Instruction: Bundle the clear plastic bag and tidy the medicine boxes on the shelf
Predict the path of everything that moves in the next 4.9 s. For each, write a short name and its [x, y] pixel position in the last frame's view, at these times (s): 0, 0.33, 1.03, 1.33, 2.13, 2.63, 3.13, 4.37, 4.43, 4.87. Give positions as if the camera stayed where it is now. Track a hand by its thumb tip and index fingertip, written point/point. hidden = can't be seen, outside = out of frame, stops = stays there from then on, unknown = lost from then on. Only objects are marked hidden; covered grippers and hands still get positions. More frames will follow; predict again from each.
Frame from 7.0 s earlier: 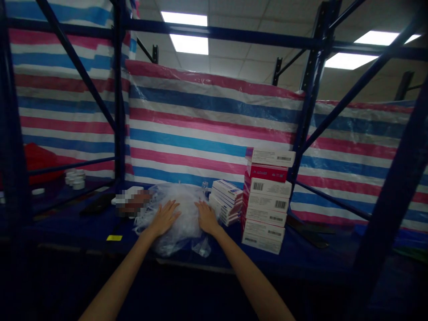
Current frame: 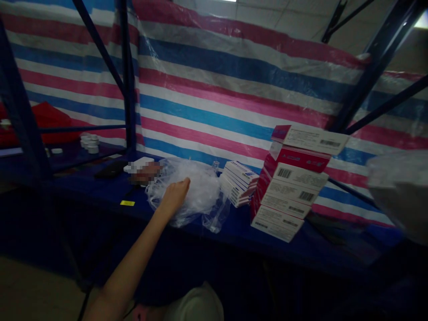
clear plastic bag: [191, 190] [191, 190] [185, 186] [191, 182] [188, 181] [190, 182] [188, 176] [191, 191] stops
stack of white medicine boxes: hidden hidden [201, 201] [199, 198] [199, 196] [200, 195] [198, 194] [220, 147] [225, 145] [240, 161]
left hand: [189, 185]/[189, 186] [191, 192]/[193, 192] [199, 189]/[199, 183] [181, 182]/[181, 182] [192, 196]/[199, 191] [168, 205]/[176, 195] [174, 192]/[178, 186] [177, 200]/[180, 192] [177, 200]/[180, 192] [171, 195]/[177, 188]

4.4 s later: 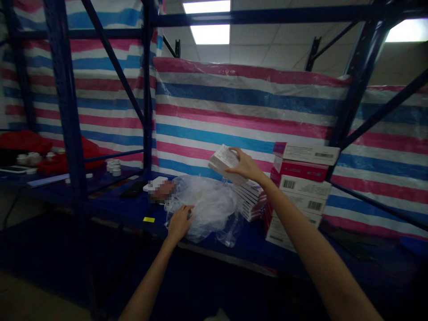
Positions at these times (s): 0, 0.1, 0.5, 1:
stack of white medicine boxes: [227, 164] [231, 162] [247, 176] [248, 175]
left hand: [192, 216]/[194, 208] [192, 216]/[194, 208] [186, 211]/[191, 204] [213, 214]/[217, 209]
right hand: [225, 171]/[230, 149] [228, 166]/[233, 148] [242, 174]/[246, 167] [241, 170]/[244, 166]

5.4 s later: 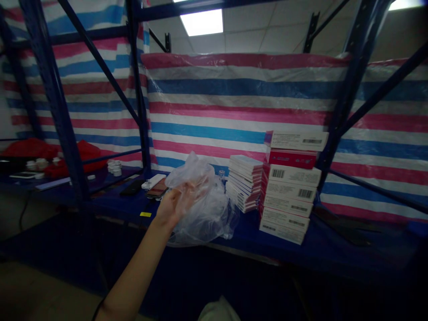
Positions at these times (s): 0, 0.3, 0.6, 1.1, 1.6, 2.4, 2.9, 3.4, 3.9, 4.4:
clear plastic bag: [199, 201] [196, 204] [197, 207] [197, 208] [199, 204] [199, 205] [192, 206] [194, 207] [197, 192] [205, 188]
left hand: [185, 182]/[192, 184] [186, 190]/[197, 190] [170, 178]/[196, 181] [166, 163]/[168, 160] [197, 207]/[184, 185] [178, 197]/[182, 189] [172, 215]/[176, 214] [181, 239]/[179, 231] [181, 195]/[176, 187] [188, 204]/[176, 198]

